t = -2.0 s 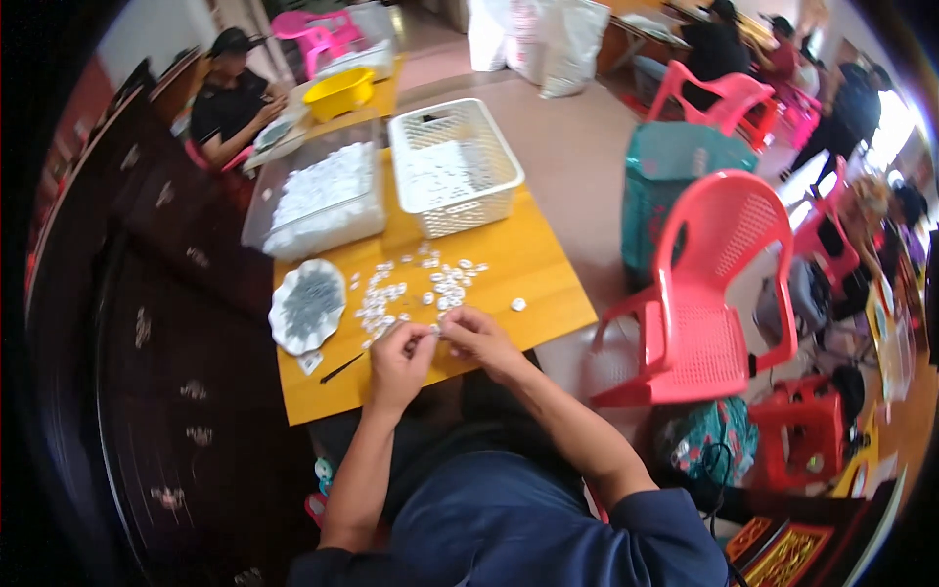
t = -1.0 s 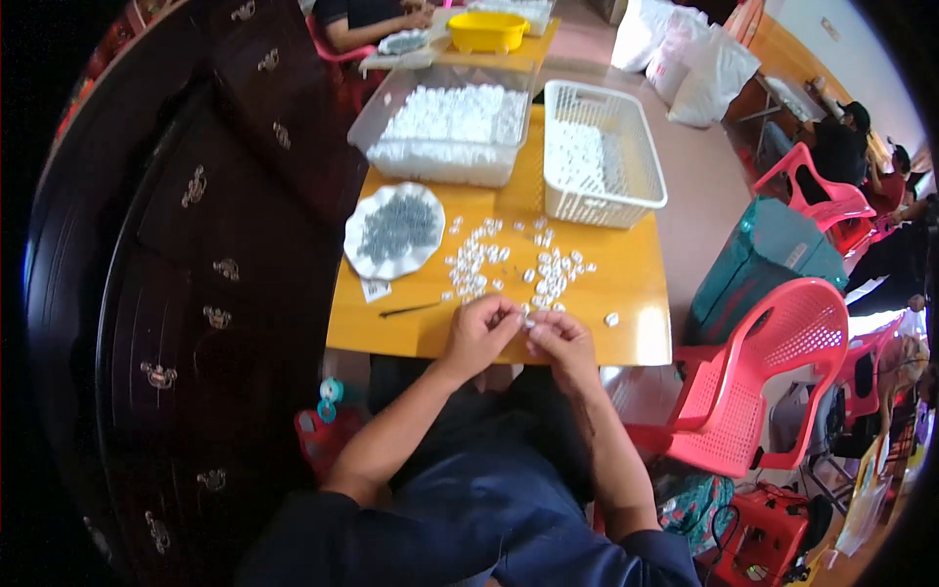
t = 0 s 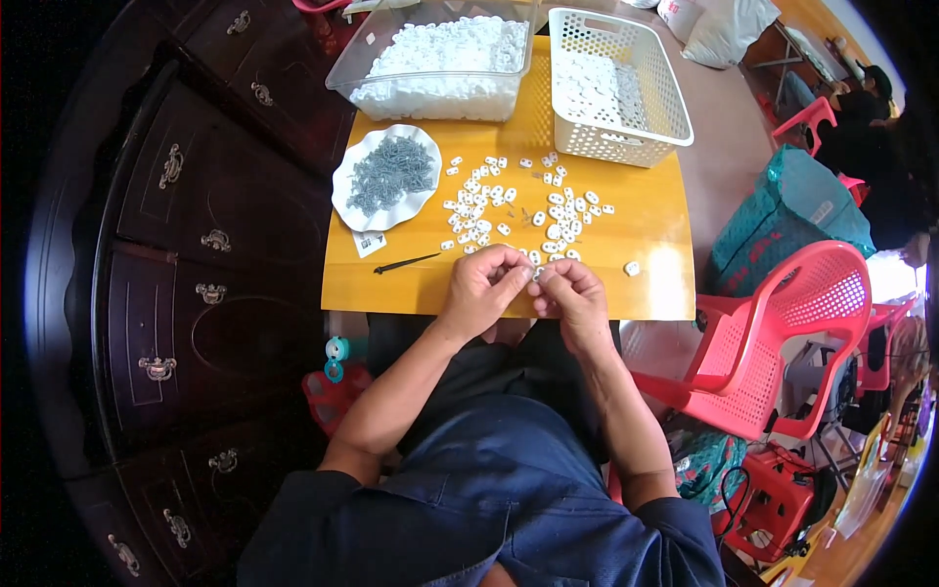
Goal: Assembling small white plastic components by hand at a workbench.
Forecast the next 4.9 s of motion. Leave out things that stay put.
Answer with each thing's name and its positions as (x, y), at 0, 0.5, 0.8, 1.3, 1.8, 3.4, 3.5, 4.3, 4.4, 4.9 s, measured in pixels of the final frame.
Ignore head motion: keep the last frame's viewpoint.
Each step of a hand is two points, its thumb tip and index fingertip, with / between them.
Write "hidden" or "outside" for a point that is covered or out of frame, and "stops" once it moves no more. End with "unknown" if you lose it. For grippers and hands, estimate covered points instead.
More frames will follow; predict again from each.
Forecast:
white oval plastic base: (537, 273) (537, 274) (537, 275) (619, 264) (619, 277) (579, 290) stops
left hand: (528, 271)/(529, 269) (527, 272)/(529, 270) (528, 275)/(530, 273) (560, 265)/(567, 248) (577, 258)/(571, 250) (564, 290)/(575, 272) (563, 291)/(575, 273) (566, 296)/(579, 278) (565, 296)/(578, 281) (576, 300)/(587, 266)
right hand: (546, 271)/(542, 274) (545, 272)/(541, 275) (544, 274)/(540, 276) (622, 265)/(618, 265) (625, 276)/(622, 279) (588, 292)/(581, 293) (588, 291)/(581, 293) (585, 293)/(578, 296) stops

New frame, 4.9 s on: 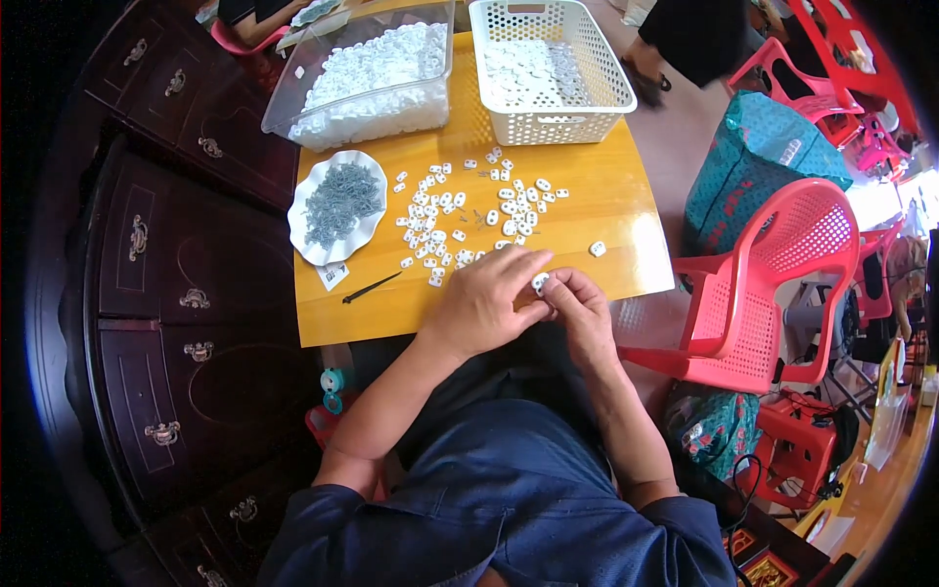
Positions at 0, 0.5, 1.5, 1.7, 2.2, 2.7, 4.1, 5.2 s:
white oval plastic base: (541, 283) (539, 289) (573, 273) (601, 262) (609, 260) hidden hidden (600, 252)
white two-hole plastic cover: (540, 282) (539, 287) (573, 273) (601, 262) (609, 260) hidden hidden (600, 252)
left hand: (542, 293)/(546, 257) (541, 298)/(543, 272) (533, 269)/(533, 249) (530, 240)/(529, 235) (544, 238)/(538, 234) (453, 242)/(455, 238) (463, 253)/(464, 250) (490, 261)/(496, 261)
right hand: (549, 281)/(540, 285) (558, 278)/(542, 283) (585, 268)/(577, 275) (616, 255)/(619, 258) (626, 248)/(631, 253) (558, 253)/(561, 250) (526, 240)/(534, 235) (507, 268)/(507, 260)

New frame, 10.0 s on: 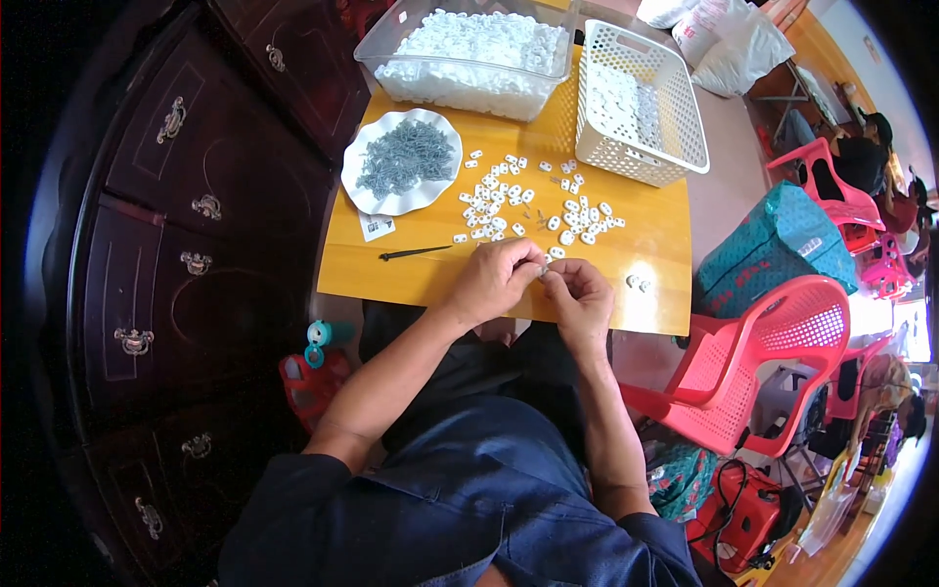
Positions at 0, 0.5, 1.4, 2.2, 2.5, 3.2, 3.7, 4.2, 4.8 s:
white oval plastic base: (544, 271) (578, 270) (577, 269) (571, 275) (567, 276) (558, 279) (551, 283) stops
white two-hole plastic cover: hidden hidden (543, 231) (532, 260) (529, 254) (539, 266) stops
left hand: (539, 266)/(536, 264) (526, 240)/(529, 230) (543, 235)/(539, 231) (532, 269)/(538, 253) (530, 258)/(534, 246) (535, 273)/(546, 259) (539, 283)/(550, 263) (536, 280)/(548, 259) (532, 280)/(545, 262)
right hand: (548, 274)/(549, 272) (582, 270)/(584, 265) (580, 271)/(581, 266) (576, 277)/(577, 270) (573, 278)/(574, 272) (565, 282)/(565, 275) (557, 285)/(558, 277) stops

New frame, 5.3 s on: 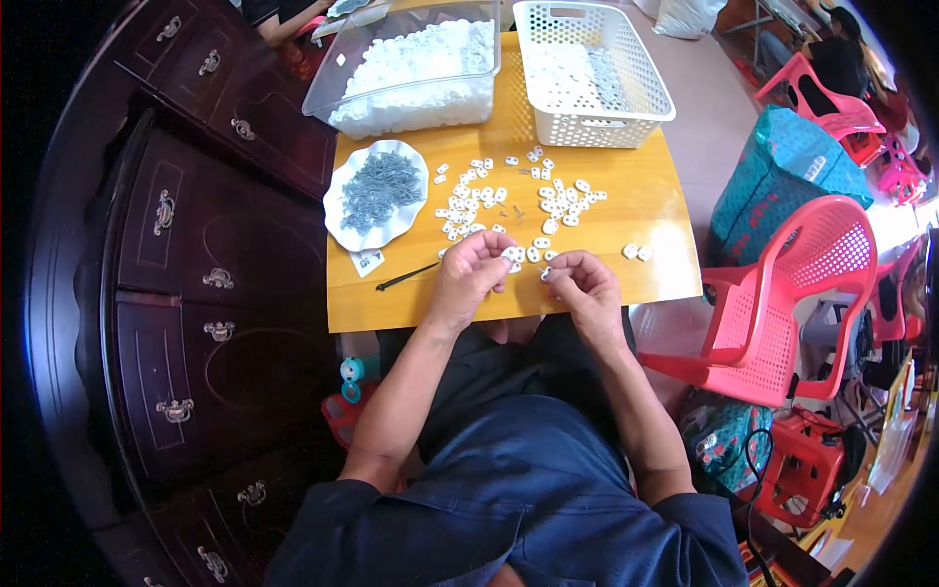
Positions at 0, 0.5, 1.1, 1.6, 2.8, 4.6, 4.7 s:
white oval plastic base: (546, 273) (545, 273) (539, 276) hidden (538, 273) (629, 252) (630, 251)
white two-hole plastic cover: (509, 255) (511, 257) (524, 269) (526, 271) (538, 272) (629, 252) (630, 251)
left hand: (510, 260)/(515, 250) (511, 256)/(520, 254) (520, 266)/(527, 256) (519, 269)/(530, 261) (541, 284)/(543, 248) (547, 274)/(548, 250) (548, 273)/(549, 250)

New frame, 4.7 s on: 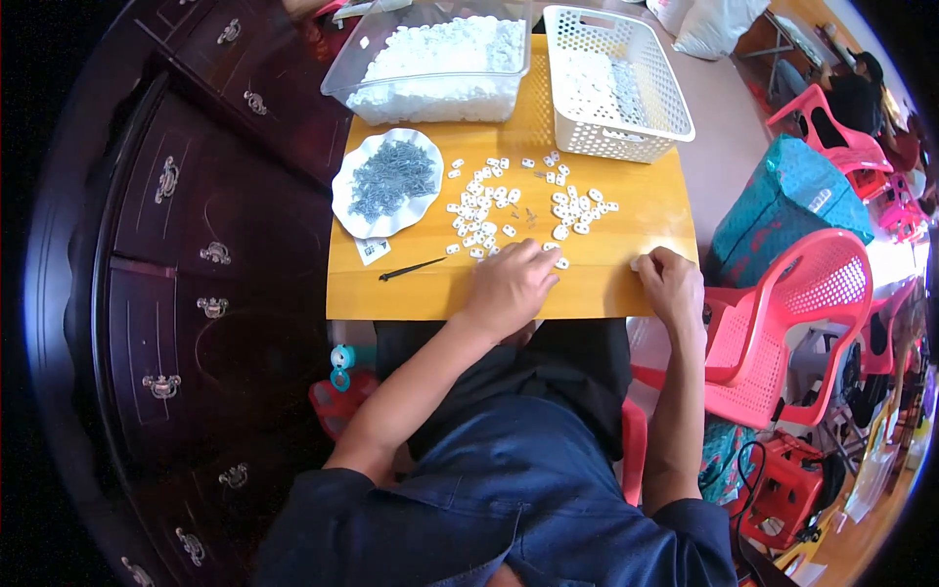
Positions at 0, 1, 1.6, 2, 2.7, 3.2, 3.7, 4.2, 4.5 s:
white oval plastic base: hidden (542, 259) (542, 259) (542, 259) (524, 266) (536, 270) (549, 274) stops
small metal spring: hidden hidden hidden hidden (499, 230) (504, 234) (543, 276) (533, 260) (541, 271)
left hand: (555, 278)/(558, 255) (535, 227)/(528, 229) (523, 218)/(524, 218) (533, 230)/(527, 226) (490, 238)/(493, 233) (494, 239)/(500, 236) (536, 277)/(537, 274) (527, 262)/(533, 257) (536, 272)/(542, 266)
right hand: (645, 257)/(653, 264) (600, 261)/(604, 263) (587, 265)/(592, 267) (580, 268)/(585, 270) (531, 271)/(531, 265) (525, 274)/(530, 267) (550, 271)/(547, 269) stops

